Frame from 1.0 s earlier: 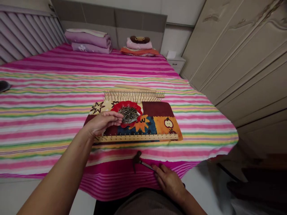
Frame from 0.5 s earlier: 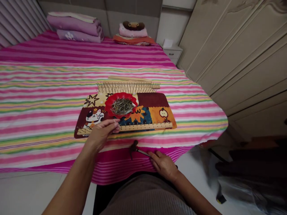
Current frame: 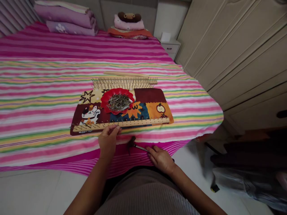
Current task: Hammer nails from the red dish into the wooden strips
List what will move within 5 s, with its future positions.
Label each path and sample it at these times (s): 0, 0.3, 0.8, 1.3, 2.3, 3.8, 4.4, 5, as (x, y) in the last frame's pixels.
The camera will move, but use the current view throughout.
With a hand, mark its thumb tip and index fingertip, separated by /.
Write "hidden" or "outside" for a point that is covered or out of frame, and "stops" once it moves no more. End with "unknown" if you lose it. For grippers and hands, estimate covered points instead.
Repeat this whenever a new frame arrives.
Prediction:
claw hammer: (141, 148) (141, 148) (142, 149) (137, 132) (143, 147) (140, 149) stops
left hand: (119, 126)/(117, 126) (120, 125)/(119, 125) (121, 124)/(121, 125) (122, 126)/(123, 126) (119, 128)/(121, 126) (106, 106)/(106, 108) (110, 110)/(109, 109) (106, 108)/(105, 109)
right hand: (149, 154)/(146, 147) (149, 154)/(146, 147) (150, 154)/(146, 148) (145, 143)/(139, 133) (152, 154)/(146, 147) (149, 154)/(145, 148) stops

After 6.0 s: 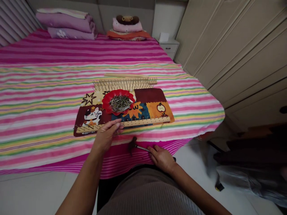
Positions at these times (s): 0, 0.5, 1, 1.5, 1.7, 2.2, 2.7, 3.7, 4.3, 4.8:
claw hammer: (143, 149) (143, 149) (143, 149) (143, 149) (143, 149) (151, 139) (140, 132) (159, 146) (166, 146) (168, 147)
long wooden strip with nails: (125, 124) (125, 124) (125, 124) (125, 124) (125, 124) (125, 124) (125, 124) (125, 124) (132, 123) (124, 122)
metal nail: (121, 122) (124, 125) (125, 124) (125, 124) (125, 124) (126, 125) (126, 125) hidden hidden hidden
left hand: (121, 124)/(120, 120) (124, 124)/(120, 124) (125, 125)/(124, 124) (126, 125)/(126, 124) (126, 125)/(126, 124) (127, 126)/(128, 124) (127, 126)/(129, 125) (129, 130)/(129, 129) (152, 123)/(152, 117) (139, 122)/(140, 119)
right hand: (151, 153)/(147, 147) (150, 153)/(147, 147) (150, 154)/(148, 148) (152, 154)/(148, 148) (151, 154)/(148, 148) (158, 150)/(153, 141) (147, 141)/(141, 130) (163, 157)/(159, 148) (170, 154)/(164, 147) (172, 155)/(165, 148)

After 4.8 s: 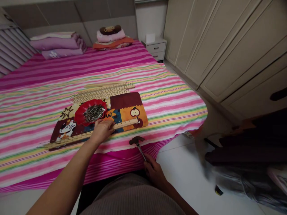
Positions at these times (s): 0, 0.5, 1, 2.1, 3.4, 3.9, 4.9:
claw hammer: (142, 153) (142, 152) (141, 152) (140, 152) (139, 152) (136, 154) (84, 147)
long wooden strip with nails: (92, 133) (87, 136) (83, 139) stops
left hand: (113, 130)/(113, 127) (103, 135)/(106, 131) (102, 137)/(105, 132) (85, 117)/(79, 119) (80, 140)/(80, 140) (84, 139)/(85, 140) (86, 141)/(89, 141)
right hand: (145, 162)/(141, 155) (145, 161)/(142, 155) (142, 161)/(143, 154) (141, 160)/(141, 154) (138, 162)/(141, 155) (136, 164)/(138, 156) (91, 156)/(84, 145)

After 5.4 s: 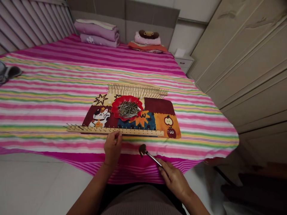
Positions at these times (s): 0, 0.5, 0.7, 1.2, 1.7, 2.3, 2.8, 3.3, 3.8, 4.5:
metal nail: hidden hidden hidden (112, 102) (112, 121) (114, 131) (125, 144) (135, 154) (123, 133) (125, 132)
left hand: (120, 135)/(120, 133) (119, 106)/(118, 107) (120, 106)/(118, 107) (114, 103)/(111, 100) (112, 123)/(108, 119) (113, 133)/(110, 130) (138, 158)/(142, 155) (133, 157)/(134, 157) (124, 133)/(120, 133) (125, 132)/(124, 133)

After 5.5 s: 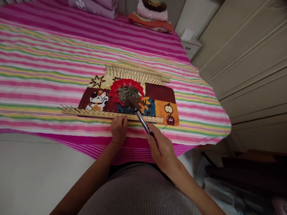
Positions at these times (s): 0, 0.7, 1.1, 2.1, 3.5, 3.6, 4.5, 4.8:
claw hammer: (143, 122) (149, 142) (147, 143) stops
metal nail: hidden hidden hidden hidden hidden hidden (120, 105) (124, 119)
left hand: (126, 118)/(126, 119) (124, 120)/(125, 119) (124, 101)/(126, 102) (128, 92)/(125, 93) (125, 102)/(126, 102) (125, 103)/(127, 103) (122, 105)/(118, 104) (125, 119)/(121, 119)
right hand: (148, 136)/(143, 124) (155, 150)/(151, 142) (154, 151)/(150, 143) stops

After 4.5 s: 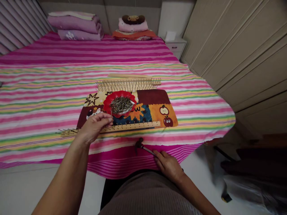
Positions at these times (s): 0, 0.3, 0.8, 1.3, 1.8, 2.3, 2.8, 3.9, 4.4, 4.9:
claw hammer: (148, 150) (149, 151) (149, 151) (153, 153) (140, 136) (139, 138) (151, 149) (148, 149) stops
metal nail: (112, 119) (119, 131) (124, 128) (125, 127) (125, 128) (125, 128) hidden hidden hidden hidden
metal nail: hidden hidden hidden hidden hidden hidden hidden (120, 107) (122, 126) (125, 130)
left hand: (114, 119)/(111, 118) (120, 131)/(117, 131) (124, 128)/(124, 128) (126, 129)/(126, 129) (126, 130)/(126, 129) (126, 130)/(127, 130) (122, 129)/(123, 127) (122, 109)/(120, 109) (123, 126)/(120, 125) (125, 130)/(122, 130)
right hand: (157, 158)/(153, 150) (157, 158)/(153, 151) (157, 158)/(153, 151) (159, 162)/(154, 153) (146, 145)/(141, 135) (147, 148)/(140, 136) (159, 156)/(153, 148) (156, 156)/(152, 149) stops

